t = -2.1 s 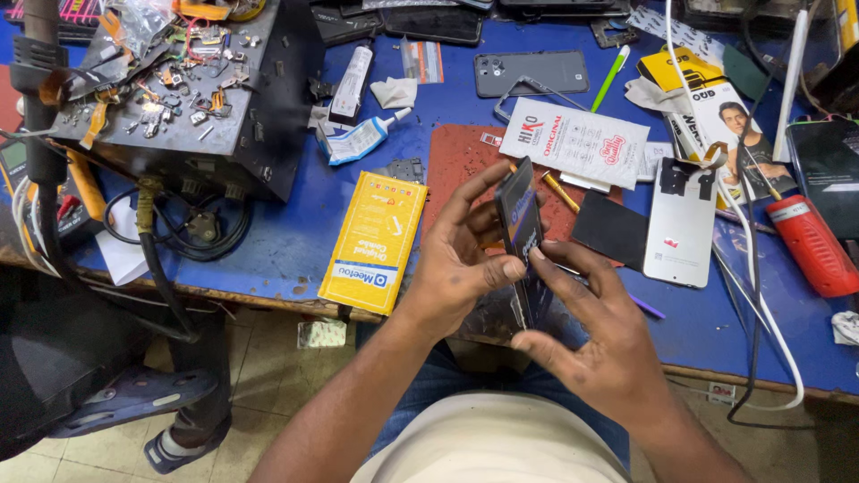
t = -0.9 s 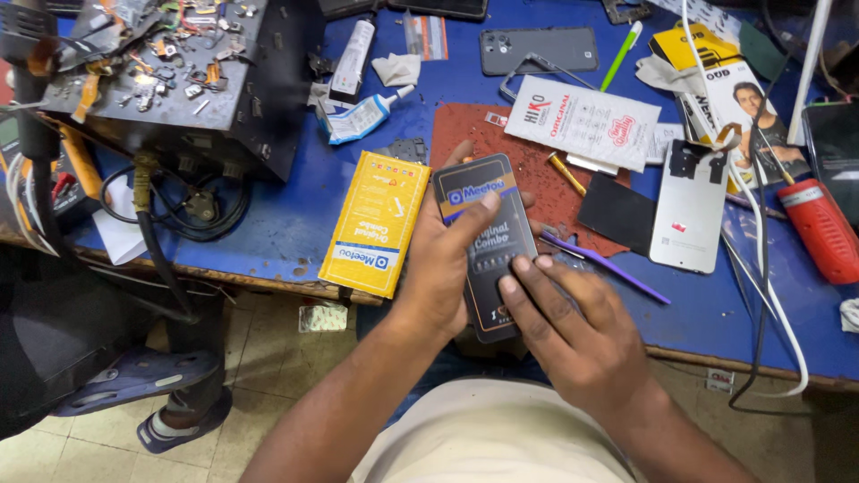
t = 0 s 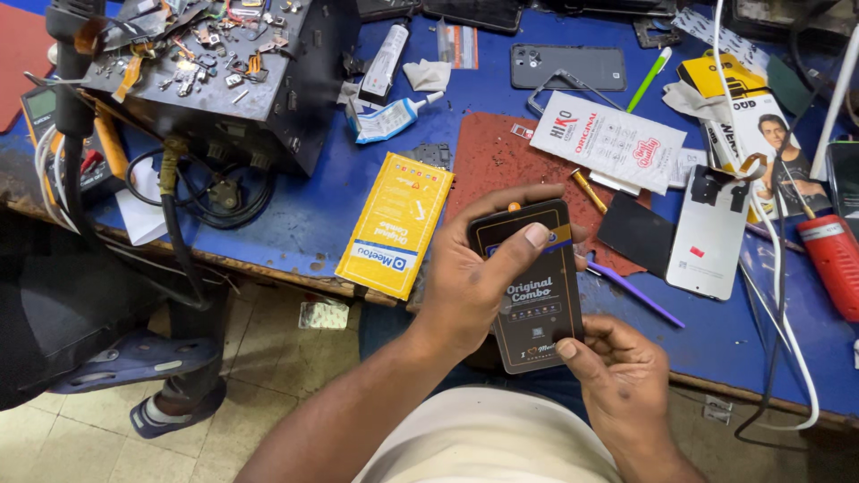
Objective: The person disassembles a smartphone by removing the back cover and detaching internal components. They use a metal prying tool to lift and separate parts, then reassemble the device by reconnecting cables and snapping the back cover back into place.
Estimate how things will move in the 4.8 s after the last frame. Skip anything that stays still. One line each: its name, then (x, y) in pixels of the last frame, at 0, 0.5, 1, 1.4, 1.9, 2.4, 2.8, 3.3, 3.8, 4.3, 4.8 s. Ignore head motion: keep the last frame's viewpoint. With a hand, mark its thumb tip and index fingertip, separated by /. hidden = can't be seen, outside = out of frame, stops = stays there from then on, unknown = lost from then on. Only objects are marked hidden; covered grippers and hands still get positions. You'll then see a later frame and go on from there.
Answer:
smartphone with exposed internals: (529, 286) (527, 270) (520, 258) (517, 245) (507, 290) (526, 325) (527, 324) (518, 308) (517, 304) stops
left hand: (541, 231)/(557, 190) (527, 208)/(540, 177) (511, 191)/(513, 164) (474, 214)/(471, 164) (443, 224)/(510, 182) (484, 249)/(559, 228) (490, 251)/(558, 228) (472, 244)/(538, 215) (481, 261)/(532, 211) (491, 271)/(530, 212) (496, 272)/(531, 213)
right hand: (565, 346)/(563, 325) (562, 338)/(555, 316) (564, 313)/(552, 299) (581, 306)/(570, 282) (510, 397)/(527, 342) (531, 318)/(537, 283) (531, 311)/(536, 279) (551, 334)/(554, 320) (531, 316)/(541, 296) (526, 309)/(538, 284) (523, 310)/(535, 283)

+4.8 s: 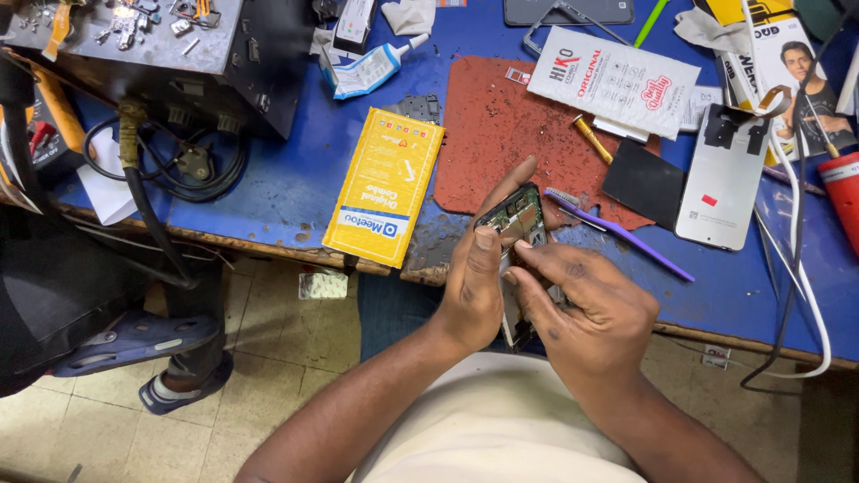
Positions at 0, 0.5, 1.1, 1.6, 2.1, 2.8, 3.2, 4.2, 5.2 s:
smartphone with exposed internals: (511, 262) (513, 260) (504, 261) (525, 272) (523, 275) (528, 282) (513, 269) (523, 283) (517, 289)
left hand: (483, 232)/(524, 164) (486, 233)/(522, 166) (428, 177)/(523, 152) (464, 197)/(552, 171) (465, 211)/(553, 178) (474, 218)/(560, 185) (451, 197)/(534, 165) (467, 218)/(554, 185) (463, 220)/(548, 188)
right hand: (517, 272)/(529, 242) (519, 277)/(518, 247) (578, 297)/(571, 248) (520, 316)/(519, 293) (518, 309)/(518, 291) (520, 299)/(520, 270) (545, 333)/(532, 302) (532, 317)/(518, 283) (529, 306)/(513, 270)

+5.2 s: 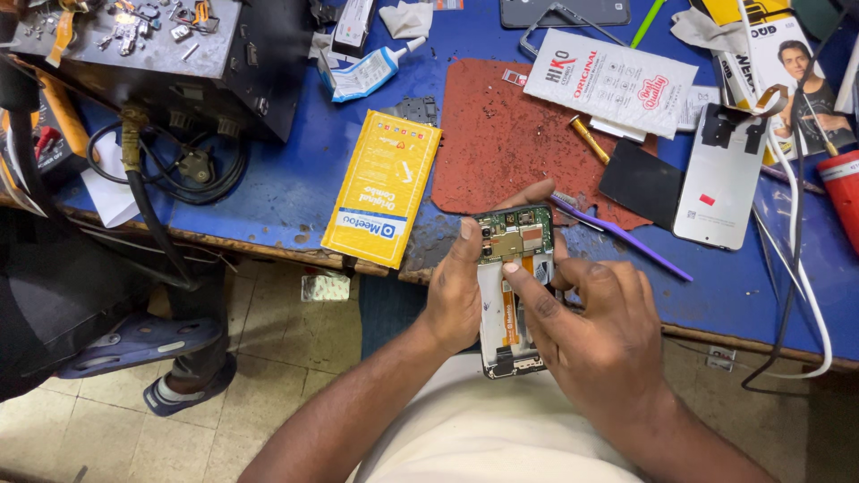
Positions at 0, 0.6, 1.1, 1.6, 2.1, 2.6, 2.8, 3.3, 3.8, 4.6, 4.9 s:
smartphone with exposed internals: (515, 288) (525, 282) (524, 282) (519, 280) (508, 270) (498, 254) (495, 256) (493, 260) (475, 256) (507, 274) (504, 273)
left hand: (460, 220)/(546, 188) (523, 276)/(533, 215) (521, 276)/(535, 218) (515, 267)/(526, 219) (504, 245)/(516, 218) (485, 235)/(496, 181) (465, 216)/(522, 207) (451, 235)/(490, 166) (405, 212)/(462, 160) (485, 270)/(523, 192) (476, 260)/(520, 193)
right hand: (528, 306)/(511, 269) (544, 290)/(529, 259) (539, 289)/(528, 257) (542, 286)/(524, 255) (581, 278)/(572, 257) (577, 284)/(569, 265) (576, 285)/(568, 267) (551, 295)/(556, 289) (569, 285)/(574, 275) (552, 285)/(555, 264) (543, 300)/(549, 277)

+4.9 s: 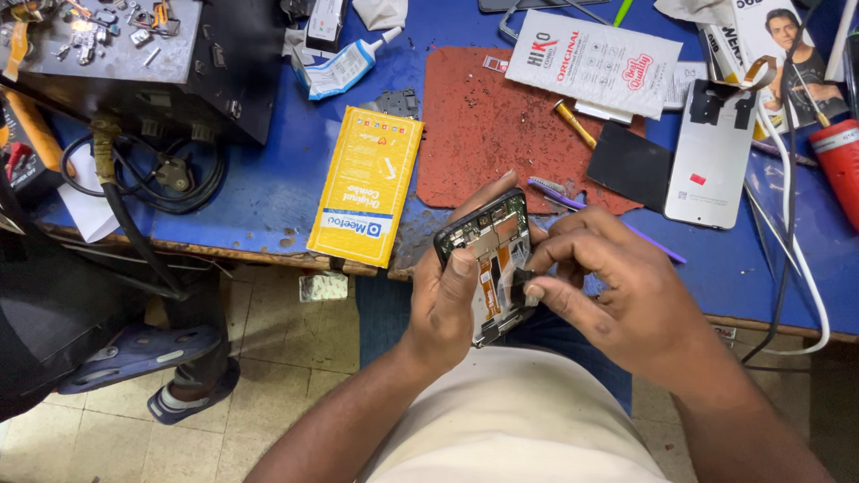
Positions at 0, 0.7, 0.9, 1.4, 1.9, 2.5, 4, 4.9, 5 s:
smartphone with exposed internals: (491, 267) (491, 259) (491, 261) (492, 263) (493, 259) (492, 242) (468, 236) (482, 247) (482, 248)
left hand: (457, 257)/(504, 183) (460, 243)/(503, 174) (453, 229)/(502, 174) (456, 224)/(508, 174) (472, 233)/(506, 173) (485, 261)/(492, 174) (430, 218)/(455, 142) (486, 257)/(484, 173) (485, 262)/(479, 181)
right hand: (533, 292)/(538, 268) (544, 280)/(533, 258) (535, 278)/(534, 253) (536, 278)/(541, 258) (525, 272)/(547, 249) (518, 275)/(551, 246) (512, 289)/(509, 258) (515, 268)/(520, 261) (514, 271)/(523, 264)

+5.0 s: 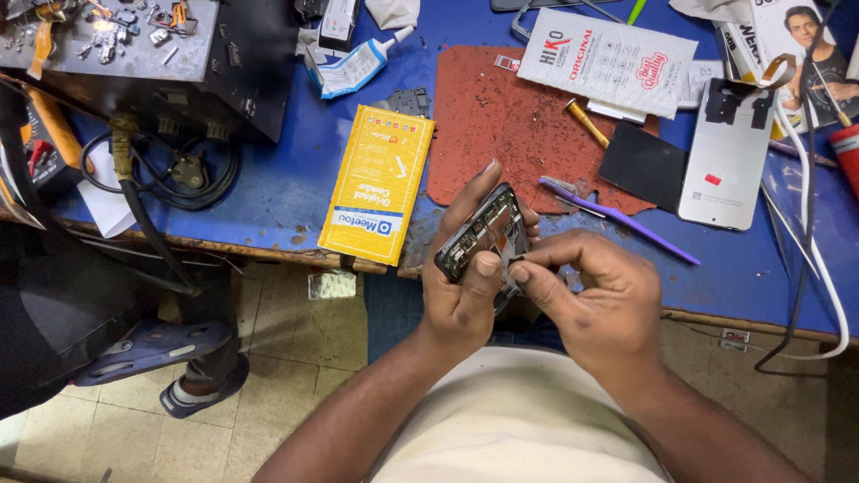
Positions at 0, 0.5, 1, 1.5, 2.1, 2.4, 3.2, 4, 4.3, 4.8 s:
smartphone with exposed internals: (489, 247) (488, 243) (492, 245) (476, 235) (475, 240) (459, 249) (483, 254) (485, 252) (474, 254) (475, 262)
metal tweezers: (776, 237) (776, 237) (776, 237) (776, 237) (776, 237) (776, 237) (776, 237) (776, 237) (794, 209) (841, 211)
left hand: (491, 261)/(486, 179) (502, 242)/(484, 172) (519, 243)/(478, 164) (496, 233)/(457, 151) (497, 235)/(458, 159) (474, 231)/(432, 148) (478, 235)/(481, 153) (445, 228)/(474, 189) (417, 222)/(467, 169) (420, 223)/(479, 180)
right hand: (521, 270)/(530, 263) (545, 258)/(545, 250) (550, 270)/(554, 267) (542, 278)/(558, 244) (521, 296)/(562, 300) (523, 300)/(548, 308) (530, 282)/(538, 265) (548, 263)/(553, 248) (782, 225)/(810, 209) (831, 225)/(843, 208)

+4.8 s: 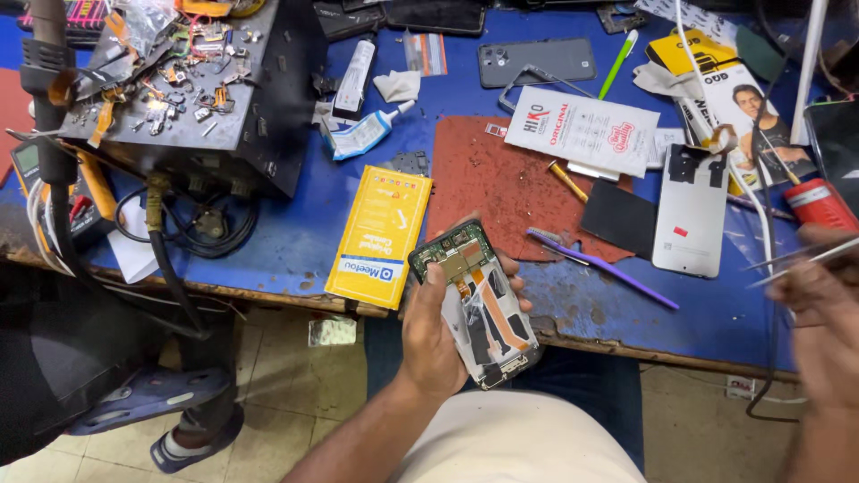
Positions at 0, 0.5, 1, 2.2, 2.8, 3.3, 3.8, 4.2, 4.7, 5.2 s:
smartphone with exposed internals: (475, 303) (505, 301) (508, 304) (498, 283) (492, 287) (481, 279) (483, 285) (484, 293) (495, 295) (499, 305)
metal tweezers: (805, 260) (618, 315) (596, 311) (601, 310) (588, 372) (604, 330) (595, 352) (578, 359) (482, 397) (528, 387)
left hand: (426, 267)/(478, 229) (435, 278)/(503, 222) (460, 292)/(511, 228) (500, 298)/(490, 222) (510, 288)/(485, 219) (499, 277)/(469, 213) (492, 284)/(471, 211) (429, 260)/(480, 203) (427, 270)/(492, 215) (421, 256)/(505, 222)
right hand: (801, 273)/(810, 258) (576, 325)/(594, 310) (558, 321)/(571, 308) (540, 319)/(544, 316) (537, 343)/(547, 336) (540, 331)/(539, 324) (542, 337)/(545, 328) (546, 322)/(534, 292) (499, 368)/(477, 315) (528, 355)/(501, 314)

